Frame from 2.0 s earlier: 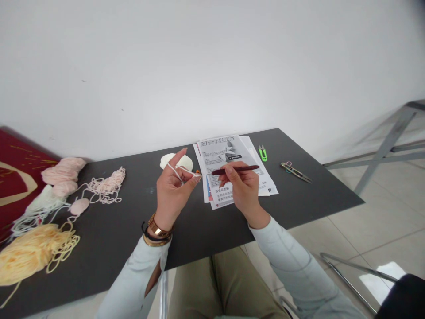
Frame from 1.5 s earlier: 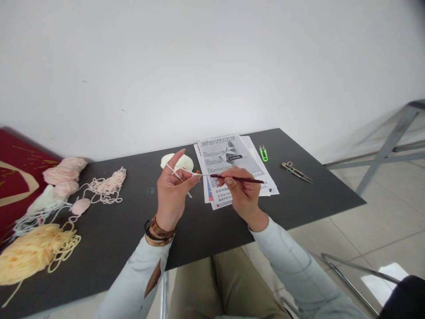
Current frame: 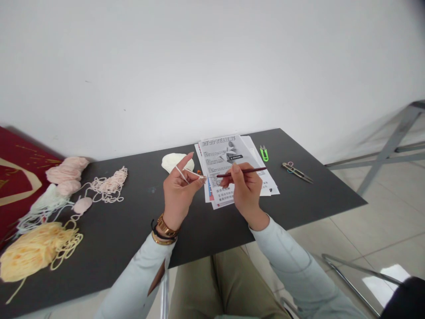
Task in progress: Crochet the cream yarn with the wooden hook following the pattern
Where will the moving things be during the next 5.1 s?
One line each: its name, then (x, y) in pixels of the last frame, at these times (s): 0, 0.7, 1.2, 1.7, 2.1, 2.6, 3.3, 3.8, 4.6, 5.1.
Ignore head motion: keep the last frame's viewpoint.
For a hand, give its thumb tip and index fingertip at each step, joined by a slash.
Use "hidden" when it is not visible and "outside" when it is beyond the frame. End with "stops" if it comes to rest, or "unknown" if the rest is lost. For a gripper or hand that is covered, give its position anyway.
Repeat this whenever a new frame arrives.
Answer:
dark red wooden crochet hook: (237, 173) (238, 170) (235, 171) (234, 171) (237, 172) (237, 172) (227, 173) (235, 168) (234, 168) (230, 168)
cream yarn working strand: (198, 176) (206, 187) (207, 190) (207, 191) (206, 191) (208, 193) (208, 191) (204, 182) (200, 176) (198, 174)
left hand: (206, 178)/(192, 154) (212, 191)/(212, 167) (215, 196)/(217, 171) (214, 198)/(217, 173) (209, 196)/(217, 173) (212, 199)/(219, 176) (215, 198)/(218, 171) (211, 186)/(209, 162) (208, 180)/(203, 158) (204, 176)/(196, 156)
right hand: (235, 165)/(230, 174) (241, 162)/(235, 174) (238, 159)/(234, 173) (235, 158)/(233, 172) (239, 163)/(234, 174) (238, 163)/(233, 176) (230, 158)/(230, 173) (239, 157)/(236, 171) (238, 157)/(234, 168) (232, 163)/(226, 167)

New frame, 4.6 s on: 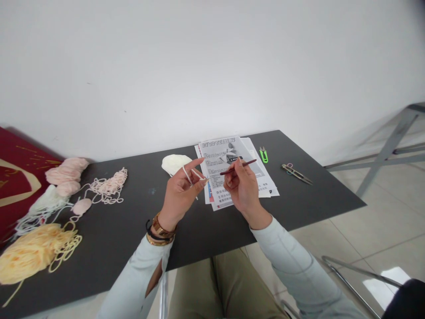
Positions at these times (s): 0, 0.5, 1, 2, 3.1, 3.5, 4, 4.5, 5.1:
dark red wooden crochet hook: (234, 169) (230, 169) (225, 172) (234, 169) (223, 172) (222, 174) (224, 173) stops
left hand: (208, 181)/(203, 159) (204, 177)/(196, 157) (204, 176)/(192, 153) (207, 179)/(190, 150) (209, 179)/(192, 152) (209, 184)/(198, 153) (212, 183)/(196, 151) (215, 188)/(204, 153) (205, 185)/(198, 152)
right hand: (238, 159)/(234, 170) (232, 164)/(226, 168) (220, 171)/(220, 168) (232, 163)/(232, 169) (217, 173)/(216, 169) (218, 174)/(215, 170) (214, 179)/(214, 172) (211, 183)/(213, 178) (211, 184)/(215, 177)

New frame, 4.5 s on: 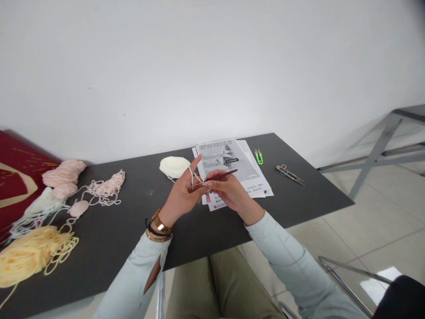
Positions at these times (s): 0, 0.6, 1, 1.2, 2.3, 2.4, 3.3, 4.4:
dark red wooden crochet hook: (220, 175) (222, 175) (224, 178) (224, 179) stops
left hand: (211, 188)/(201, 155) (202, 185)/(196, 153) (202, 186)/(202, 158) (203, 185)/(200, 156) (199, 185)/(210, 165) (200, 184)/(209, 164) (198, 188)/(201, 157) (200, 193)/(207, 166)
right hand: (208, 183)/(210, 178) (208, 184)/(212, 177) (207, 186)/(211, 180) (206, 186)/(211, 179) (207, 190)/(212, 183) stops

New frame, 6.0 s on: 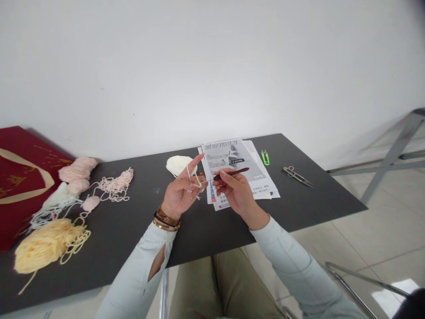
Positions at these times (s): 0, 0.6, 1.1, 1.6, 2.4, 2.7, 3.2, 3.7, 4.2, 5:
dark red wooden crochet hook: (228, 175) (230, 180) (223, 196) (223, 180) (231, 179) (232, 180) (235, 185) (233, 196) (234, 186) (221, 177)
left hand: (197, 187)/(203, 155) (203, 178)/(188, 149) (201, 180)/(185, 150) (193, 184)/(191, 149) (192, 188)/(194, 151) (191, 188)/(194, 151) (191, 188)/(194, 151) (193, 182)/(193, 150) (192, 181)/(193, 150) (196, 186)/(201, 156)
right hand: (221, 173)/(216, 175) (218, 179)/(219, 175) (215, 195)/(208, 184) (217, 180)/(213, 177) (226, 181)/(220, 180) (227, 183)/(221, 181) (225, 187)/(221, 184) (219, 195)/(216, 190) (220, 187)/(217, 182) (218, 174)/(211, 176)

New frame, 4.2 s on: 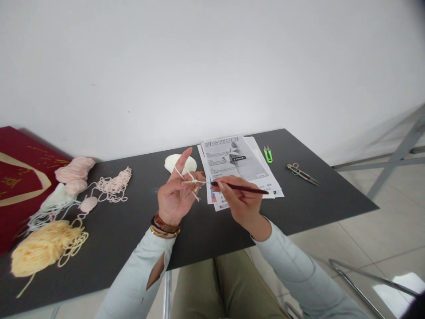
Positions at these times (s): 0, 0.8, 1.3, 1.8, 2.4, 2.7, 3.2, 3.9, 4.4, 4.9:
dark red wooden crochet hook: (235, 187) (221, 177) (227, 174) (230, 171) (229, 171) (228, 169) (229, 168) (222, 167) (225, 165) (227, 164)
cream yarn working strand: (193, 181) (196, 183) (206, 196) (199, 188) (209, 182) (208, 183) (212, 175) (198, 176) (211, 176) (214, 168)
left hand: (190, 182)/(191, 149) (195, 187)/(199, 155) (203, 183)/(203, 193) (179, 166)/(184, 165) (197, 159)/(205, 158) (201, 160)/(208, 160) (203, 162)/(213, 161) (159, 150)/(166, 148) (207, 173)/(197, 181) (218, 175)/(221, 163)
right hand: (220, 188)/(217, 183) (218, 174)/(211, 176) (222, 172)/(220, 179) (225, 169)/(223, 176) (225, 167)/(221, 174) (226, 167)/(220, 172) (227, 165)/(222, 170) (215, 162)/(214, 168) (221, 159)/(218, 166) (222, 158)/(220, 165)

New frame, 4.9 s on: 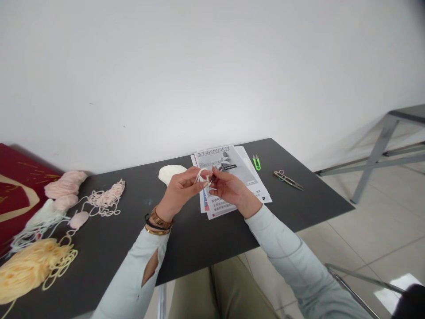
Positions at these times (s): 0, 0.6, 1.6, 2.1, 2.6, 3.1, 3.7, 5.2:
dark red wooden crochet hook: (216, 173) (219, 168) (218, 171) (216, 170) (222, 167) (226, 164) (223, 167) (224, 174)
left hand: (207, 184)/(210, 173) (205, 180)/(208, 173) (204, 176)/(195, 154) (204, 176)/(192, 155) (207, 180)/(199, 157) (209, 182)/(199, 157) (209, 181)/(202, 159) (208, 179)/(196, 156)
right hand: (212, 167)/(210, 174) (216, 163)/(215, 169) (214, 169)/(211, 169) (214, 167)/(211, 169) (220, 162)/(217, 167) (223, 161)/(221, 165) (219, 162)/(217, 168) (208, 175)/(211, 170)

